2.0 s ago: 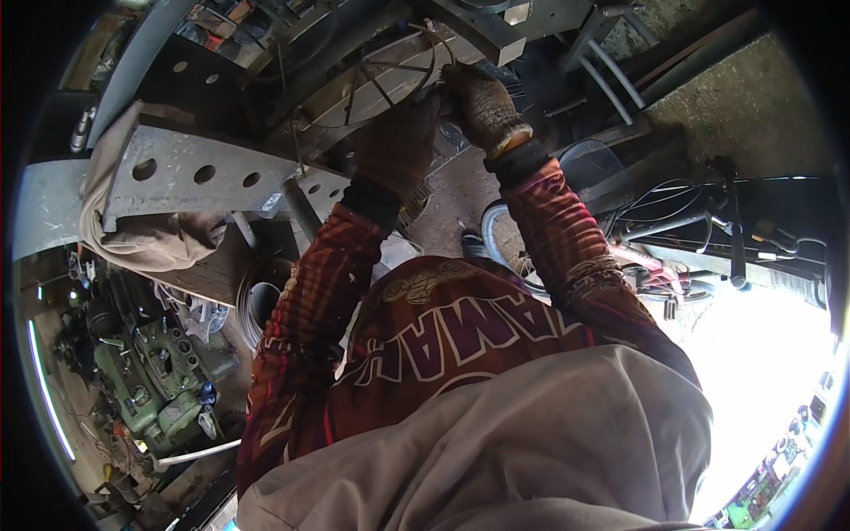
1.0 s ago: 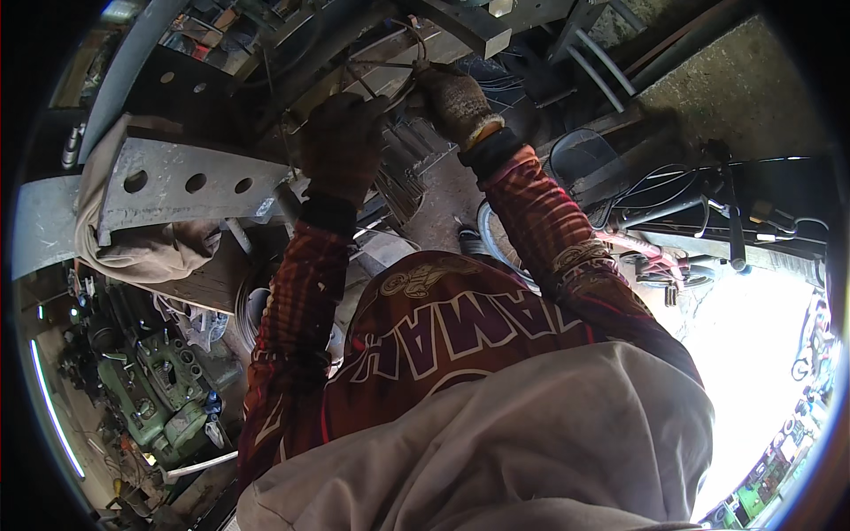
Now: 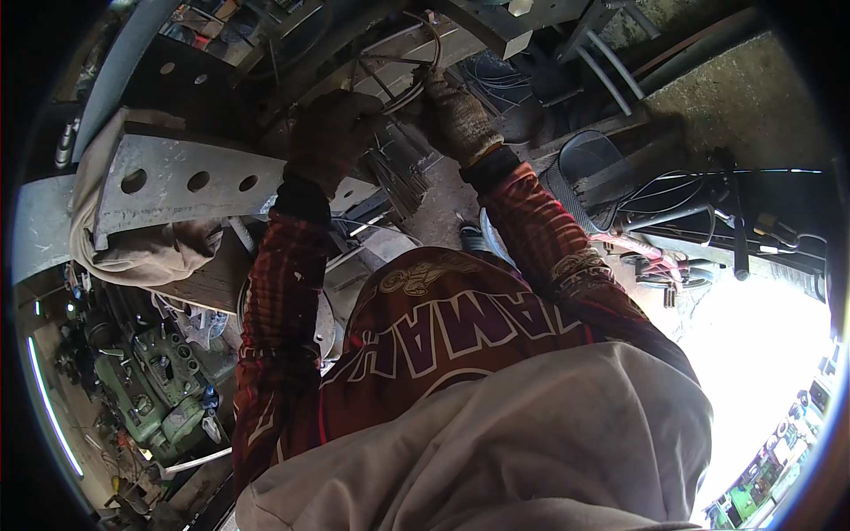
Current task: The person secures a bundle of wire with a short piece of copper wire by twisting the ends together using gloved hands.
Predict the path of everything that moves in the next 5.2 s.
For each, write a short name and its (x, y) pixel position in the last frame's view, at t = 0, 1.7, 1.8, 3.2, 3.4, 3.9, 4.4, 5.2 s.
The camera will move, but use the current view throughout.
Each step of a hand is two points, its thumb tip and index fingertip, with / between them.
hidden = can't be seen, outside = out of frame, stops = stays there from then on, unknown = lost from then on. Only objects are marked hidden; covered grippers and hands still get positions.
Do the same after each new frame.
curved metal rod: (424, 82) (418, 80) (417, 80) (430, 89) (417, 139) (474, 74) (444, 70) (427, 76)
left hand: (381, 120)/(374, 110) (396, 120)/(384, 99) (396, 120)/(383, 99) (376, 146)/(379, 123) (365, 139)/(361, 104) (445, 159)/(430, 127) (403, 125)/(395, 119) (405, 112)/(382, 115)
right hand: (403, 113)/(419, 71) (409, 101)/(409, 71) (408, 102)/(408, 72) (429, 115)/(455, 74) (430, 148)/(431, 108) (463, 88)/(455, 86) (431, 78)/(425, 89) (420, 85)/(414, 81)

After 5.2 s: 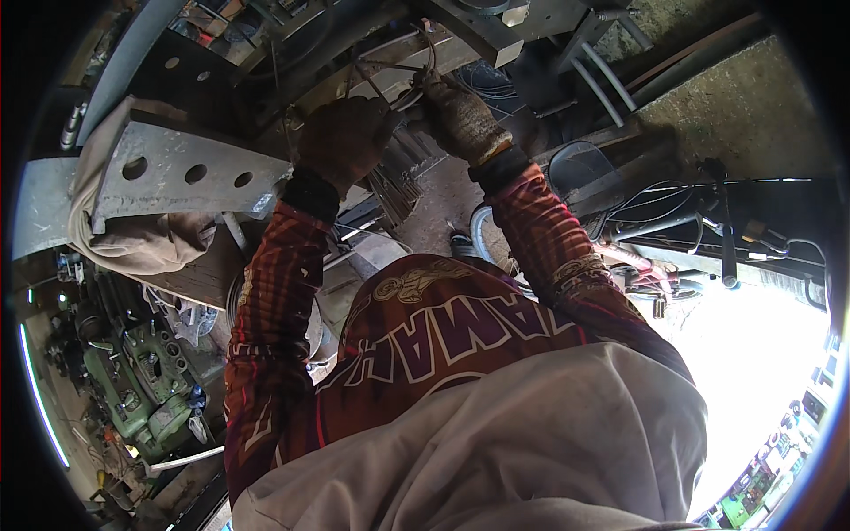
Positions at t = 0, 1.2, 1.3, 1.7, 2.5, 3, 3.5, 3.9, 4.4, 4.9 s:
curved metal rod: (421, 82) (417, 83) (415, 85) (413, 83) (416, 76) (412, 76) (425, 72) (408, 24) (359, 46) (267, 12)
left hand: (399, 117)/(376, 119) (382, 114)/(356, 115) (381, 116)/(355, 116) (399, 110)/(375, 116) (388, 103)/(384, 100) (384, 105)/(391, 97) (410, 97)/(387, 103) (311, 76)/(340, 83) (243, 121)/(322, 93) (203, 182)/(212, 134)
right hand: (414, 91)/(409, 87) (403, 88)/(398, 86) (401, 90)/(397, 88) (402, 101)/(401, 91) (409, 78)/(402, 86) (385, 105)/(396, 83) (461, 68)/(447, 66) (507, 51)/(483, 42) (503, 51)/(471, 49) outside

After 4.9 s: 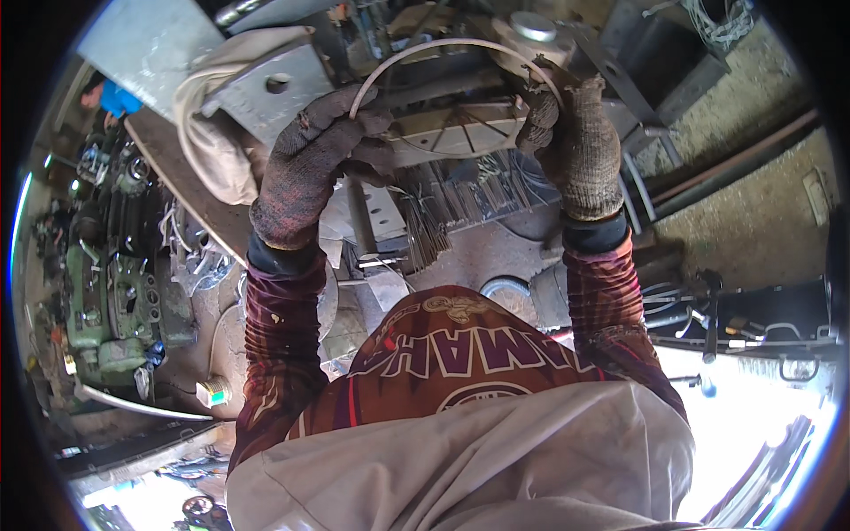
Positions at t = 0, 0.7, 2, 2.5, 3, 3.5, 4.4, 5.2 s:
curved metal rod: (454, 41) (205, 156) (223, 247) (248, 253) hidden hidden hidden hidden
left hand: (349, 125)/(367, 98) (169, 259)/(205, 219) (199, 314)/(230, 290) (248, 306)/(258, 294) (241, 302)/(243, 291) (252, 297)/(252, 288) (286, 320)/(282, 310) (271, 315)/(262, 307)
right hand: (571, 93)/(540, 73) (314, 90)/(296, 87) (277, 189)/(270, 195) (313, 221)/(330, 195) (363, 232)/(371, 221) (364, 232)/(369, 223) (372, 225)/(379, 220) (471, 155)/(471, 158)

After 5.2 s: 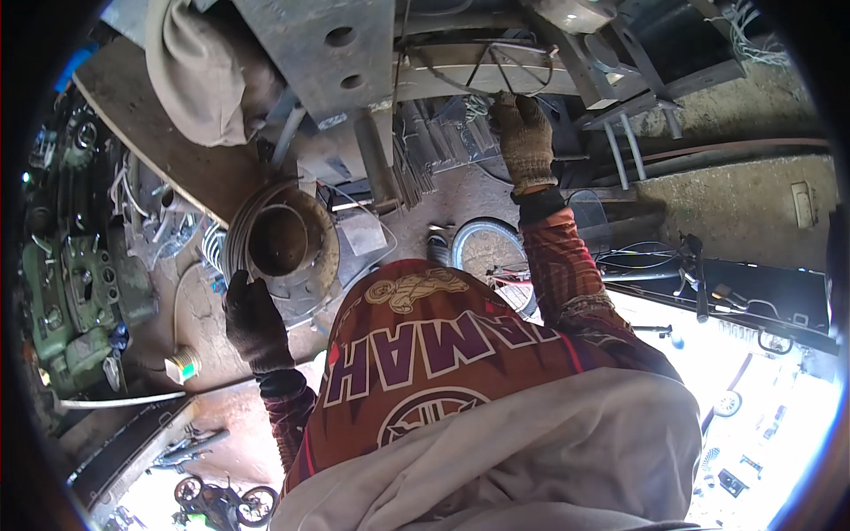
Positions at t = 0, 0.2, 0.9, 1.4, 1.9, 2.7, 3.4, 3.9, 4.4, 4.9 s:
curved metal rod: hidden hidden hidden hidden hidden (562, 95) (547, 100) (539, 97) (543, 86) (545, 85)
left hand: (257, 283)/(244, 273) (264, 271)/(253, 258) (307, 249)/(299, 231) (419, 166)/(424, 148) (464, 44)/(451, 40) (458, 47)/(447, 47) (458, 45)/(445, 43) (470, 53)/(455, 44) (464, 49)/(450, 47) (469, 51)/(455, 53)
right hand: (502, 96)/(496, 99) (512, 60)/(517, 55) (402, 21)/(413, 21) (573, 128)/(563, 120) (566, 145)/(561, 114) (577, 136)/(560, 134) (523, 131)/(523, 114) (536, 98)/(514, 95) (527, 109)/(529, 88) (508, 87)/(507, 80)

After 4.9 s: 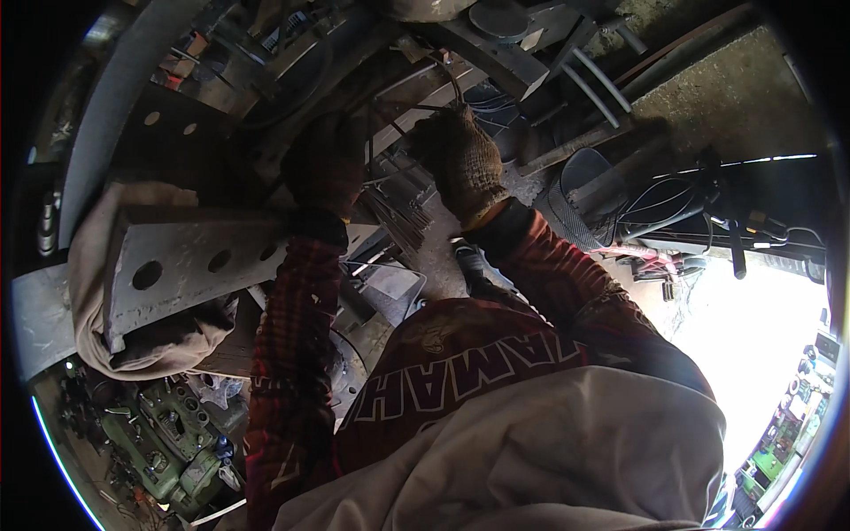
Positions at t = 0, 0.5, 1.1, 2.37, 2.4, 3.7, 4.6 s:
curved metal rod: (458, 101) (453, 94) (457, 149) (488, 128) (487, 128) (453, 104) (449, 113)
left hand: (356, 121)/(347, 128) (360, 135)/(355, 128) (475, 166)/(460, 148) (491, 207)/(478, 187) (491, 207)/(479, 185) (425, 180)/(427, 153) (445, 158)/(430, 148)
right hand: (419, 132)/(417, 119) (456, 92)/(431, 99) (427, 210)/(437, 181) (486, 162)/(480, 157) (485, 161)/(479, 156) (451, 78)/(425, 97) (448, 107)/(425, 106)

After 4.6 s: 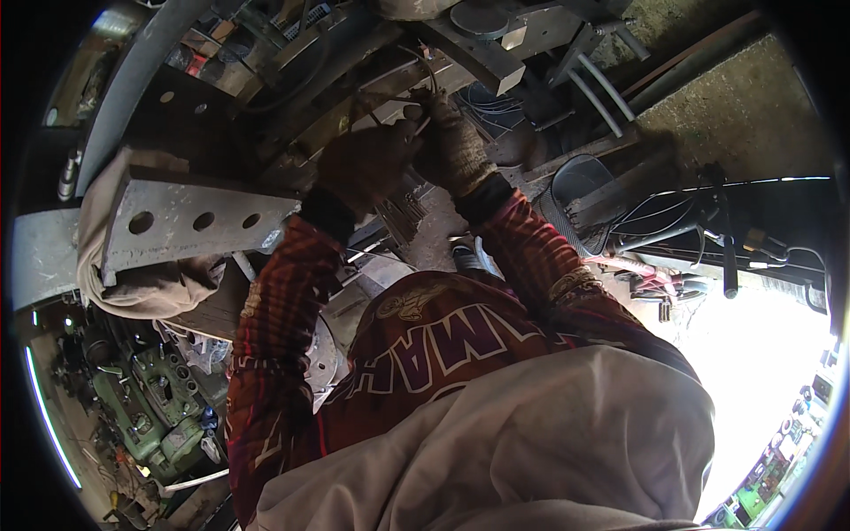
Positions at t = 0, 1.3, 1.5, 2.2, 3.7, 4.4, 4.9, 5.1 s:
left hand: (420, 148)/(409, 138) (422, 129)/(416, 117) (424, 129)/(415, 119) (433, 121)/(418, 119) (407, 152)/(382, 157) (425, 141)/(400, 151) (415, 138)/(388, 148) (422, 132)/(398, 139)
right hand: (430, 101)/(412, 100) (415, 124)/(412, 100) (418, 126)/(412, 100) (426, 125)/(418, 103) (409, 143)/(410, 120) (417, 141)/(418, 116) (411, 142)/(411, 116) (419, 133)/(415, 119)

